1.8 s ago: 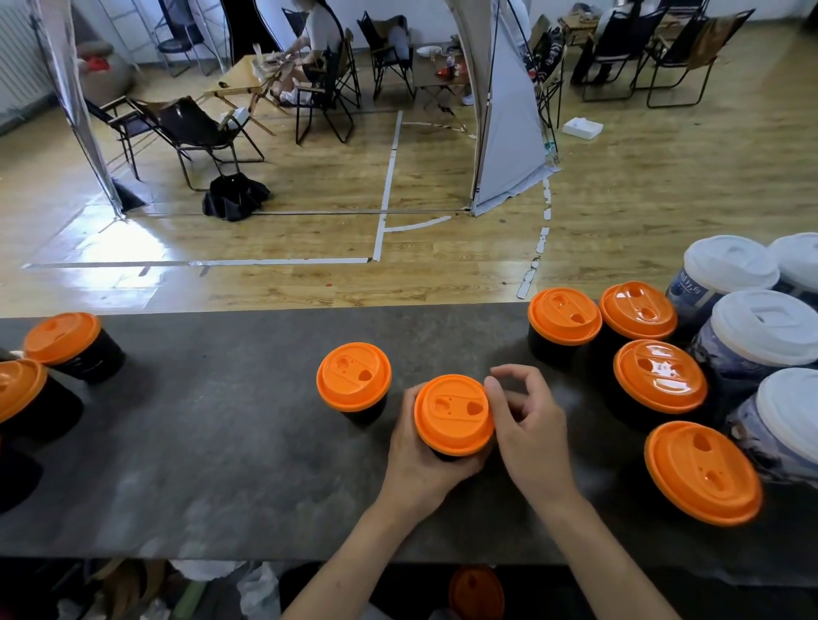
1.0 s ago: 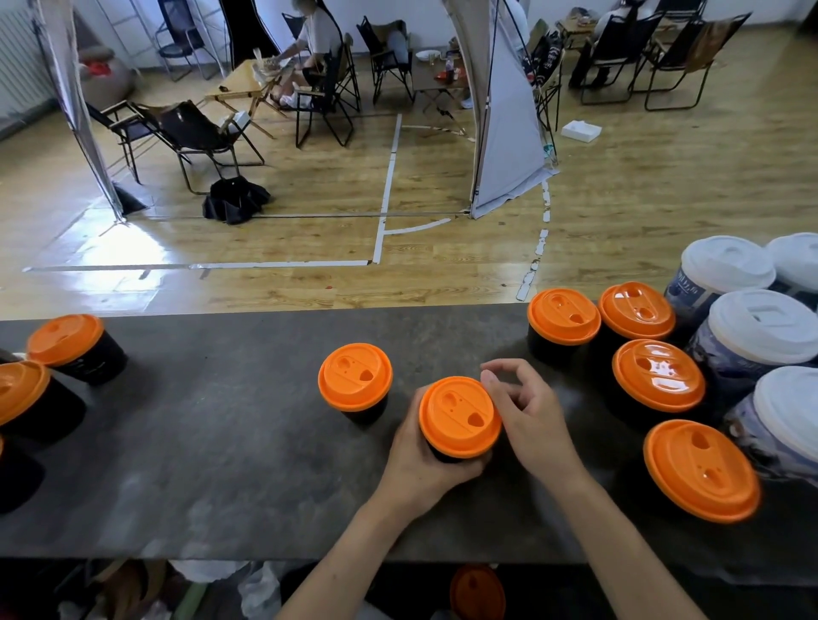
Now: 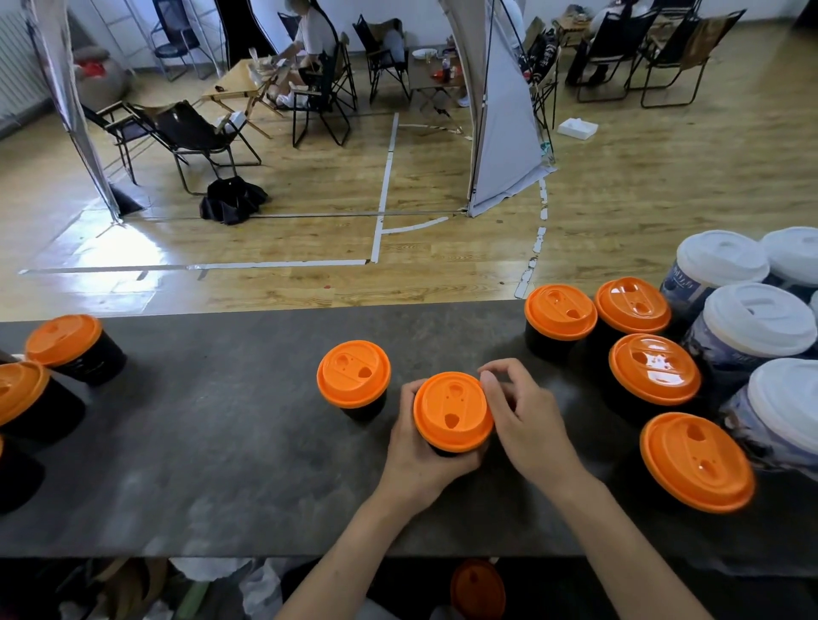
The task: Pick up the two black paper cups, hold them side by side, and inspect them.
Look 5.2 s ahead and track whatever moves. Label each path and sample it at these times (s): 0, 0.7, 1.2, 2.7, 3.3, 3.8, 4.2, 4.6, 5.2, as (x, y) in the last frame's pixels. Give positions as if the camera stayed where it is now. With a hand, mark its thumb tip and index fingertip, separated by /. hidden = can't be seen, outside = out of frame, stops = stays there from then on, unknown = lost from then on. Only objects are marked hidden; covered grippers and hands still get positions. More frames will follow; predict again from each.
black paper cup with orange lid: (452, 415) (423, 447) (238, 425) (244, 411) stops
black paper cup with orange lid: (354, 380) (354, 380) (354, 380) (420, 416) (430, 414) stops
left hand: (483, 451)/(440, 389) (451, 475)/(409, 416) (289, 430)/(229, 414) (373, 380)/(392, 366) (389, 373)/(420, 367) (393, 371)/(423, 363) (386, 389)/(414, 374) (387, 383)/(417, 374) (383, 381)/(414, 372)
right hand: (483, 375)/(478, 375) (470, 382)/(464, 386) (328, 366)/(360, 326) (405, 456)/(419, 389) (397, 458)/(427, 378) (412, 455)/(427, 383) (399, 460)/(429, 388) (393, 458)/(431, 381) (392, 456)/(432, 381)

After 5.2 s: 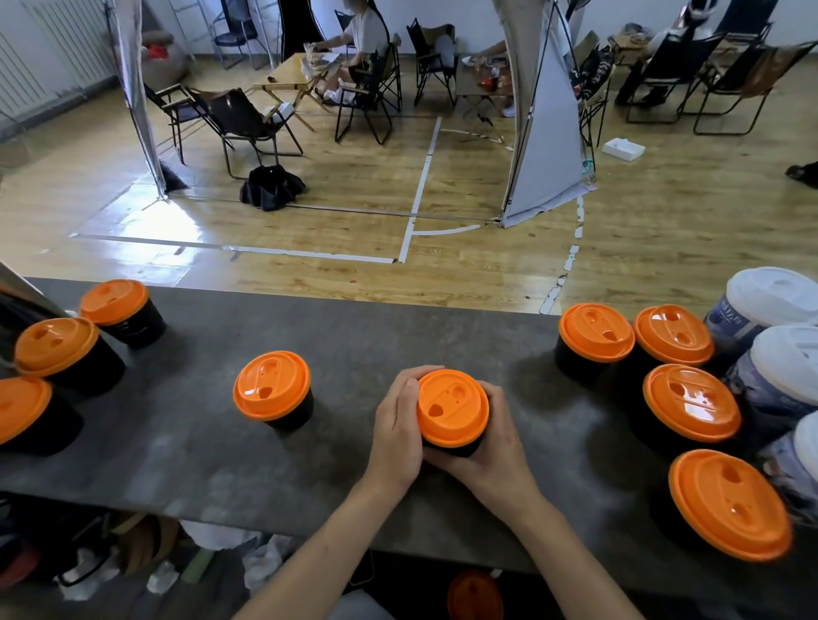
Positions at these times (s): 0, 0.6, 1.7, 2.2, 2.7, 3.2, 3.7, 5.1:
left hand: (411, 379)/(441, 374) (407, 377)/(432, 368) (422, 372)/(452, 371) (428, 367)/(458, 372) (430, 367)/(462, 370) (432, 362)/(460, 366) (425, 366)/(454, 368) (421, 363)/(456, 370)

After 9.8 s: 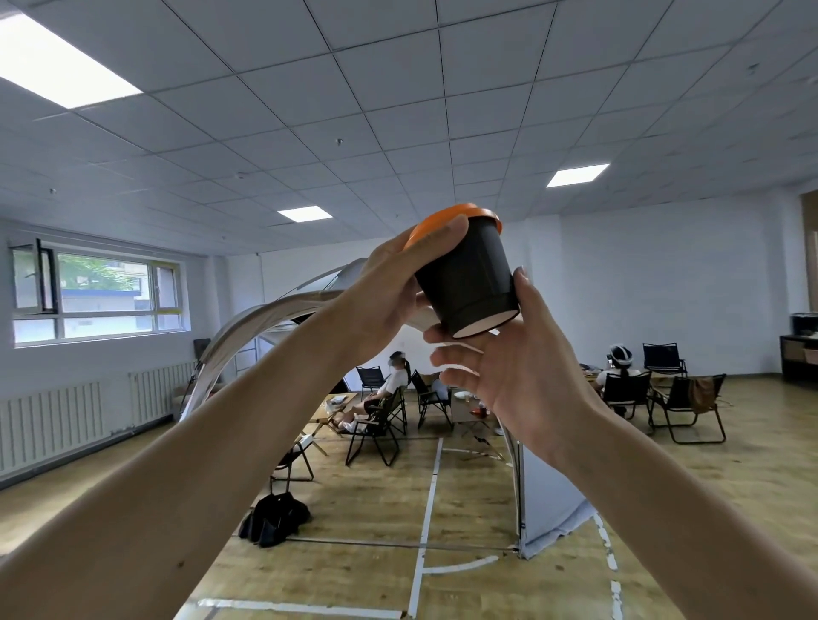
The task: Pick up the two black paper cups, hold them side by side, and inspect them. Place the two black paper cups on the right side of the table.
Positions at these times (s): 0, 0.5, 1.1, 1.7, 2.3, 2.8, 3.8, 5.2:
black paper cup with orange lid: hidden outside outside outside (457, 392) (465, 333) (440, 333) (427, 340)
black paper cup with orange lid: (464, 271) (454, 305) outside outside hidden hidden hidden hidden
left hand: (455, 232)/(464, 238) (457, 275)/(460, 266) outside outside/(317, 617) (487, 367)/(479, 336) (485, 328)/(477, 289) (469, 325)/(455, 281) (457, 348)/(442, 281)
right hand: (514, 273)/(435, 309) (461, 317)/(437, 332) outside outside (512, 372)/(453, 389) (518, 328)/(432, 375) (505, 322)/(417, 377) (494, 333)/(416, 380)

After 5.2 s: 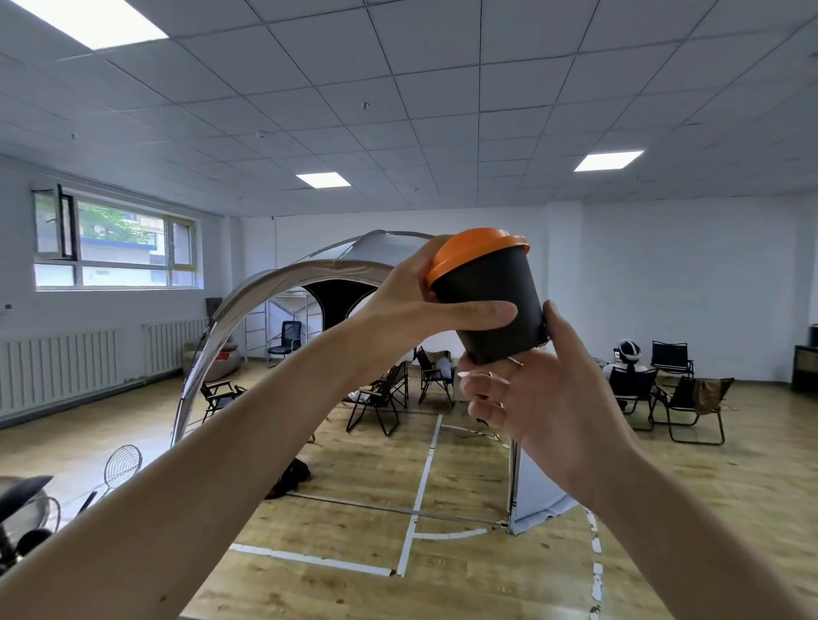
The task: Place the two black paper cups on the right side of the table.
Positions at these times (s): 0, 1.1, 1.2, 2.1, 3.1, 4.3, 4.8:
black paper cup with orange lid: (488, 297) (480, 323) (478, 325) outside outside outside outside
left hand: (503, 313)/(487, 247) (490, 339)/(478, 278) (490, 344)/(478, 279) outside outside outside outside
right hand: (538, 303)/(454, 343) (528, 319)/(443, 361) (525, 319)/(439, 358) outside outside outside outside

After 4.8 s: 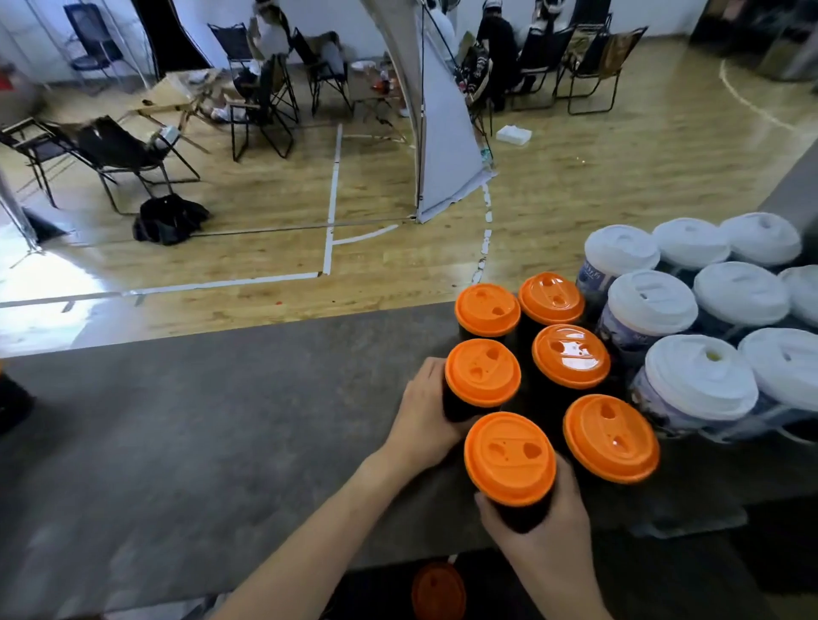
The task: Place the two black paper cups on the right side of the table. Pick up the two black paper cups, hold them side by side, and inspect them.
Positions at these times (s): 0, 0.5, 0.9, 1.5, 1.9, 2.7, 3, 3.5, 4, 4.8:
black paper cup with orange lid: (481, 381) (499, 373) stops
black paper cup with orange lid: (511, 469) (517, 459) (517, 450) stops
black paper cup with orange lid: outside outside outside outside outside (35, 523) (174, 464) (294, 429) (294, 429) (339, 432)
black paper cup with orange lid: outside outside outside outside outside outside outside (186, 417) (174, 422) (174, 422)
left hand: (499, 416)/(465, 366) (504, 411)/(476, 360) (424, 445)/(419, 411) (157, 528)/(159, 505) outside outside outside (213, 433)/(162, 377) (248, 409)/(268, 382) (293, 399)/(329, 384)
right hand: (471, 504)/(520, 440) (481, 497)/(536, 434) (495, 525)/(539, 490) (218, 545)/(230, 523) outside outside/(19, 491) (138, 514)/(181, 420) (259, 473)/(302, 389) (251, 484)/(312, 389) (295, 483)/(339, 403)

